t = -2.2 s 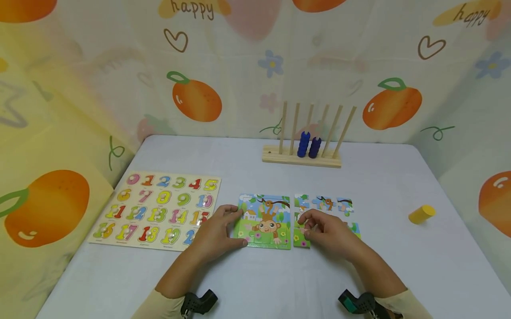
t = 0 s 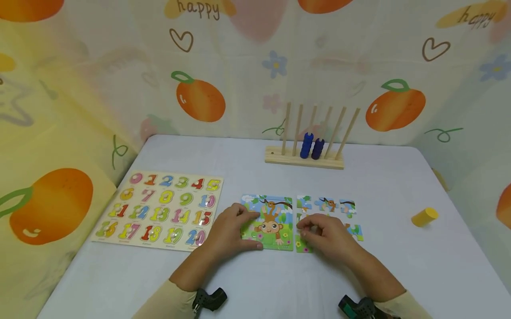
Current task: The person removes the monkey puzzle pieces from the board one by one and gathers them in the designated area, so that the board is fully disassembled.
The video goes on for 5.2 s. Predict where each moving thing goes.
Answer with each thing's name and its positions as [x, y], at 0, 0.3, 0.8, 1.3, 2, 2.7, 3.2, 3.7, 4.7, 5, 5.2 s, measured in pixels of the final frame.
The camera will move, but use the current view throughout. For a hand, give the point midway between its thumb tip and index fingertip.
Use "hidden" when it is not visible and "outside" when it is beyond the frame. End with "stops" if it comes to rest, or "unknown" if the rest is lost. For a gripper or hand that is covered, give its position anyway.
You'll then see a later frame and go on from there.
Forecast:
green edge puzzle piece with pink flower: [267, 241] [267, 241] [267, 241] [267, 241] [267, 241] [268, 240] [267, 239] [265, 236] [266, 232] [267, 226] [273, 221]
right hand: [295, 230] [287, 224] [265, 216] [257, 222] [262, 232] [265, 231] [261, 230] [257, 226] [258, 221] [262, 216] [268, 210]

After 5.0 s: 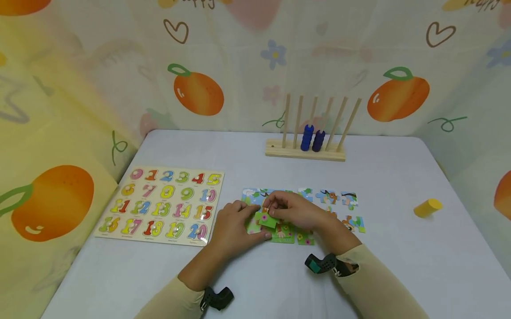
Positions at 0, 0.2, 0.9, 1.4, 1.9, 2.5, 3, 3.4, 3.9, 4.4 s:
green edge puzzle piece with pink flower: [268, 220] [274, 215] [324, 229] [331, 237] [333, 242] [334, 243] stops
left hand: [261, 220] [264, 221] [273, 227] stops
right hand: [262, 210] [269, 204] [319, 217] [326, 228] [325, 232] [326, 241] [321, 232] [303, 223] [283, 219] [276, 226]

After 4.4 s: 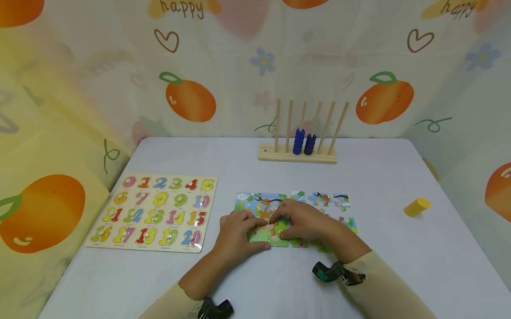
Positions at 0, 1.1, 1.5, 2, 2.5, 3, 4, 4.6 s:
green corner puzzle piece with monkey ear: [279, 235] [279, 233] [279, 231] [280, 228] [299, 229] [320, 234] [347, 242] [354, 244]
right hand: [270, 229] [274, 231] [271, 227] [271, 226] [291, 226] [312, 229] [339, 233] [346, 234]

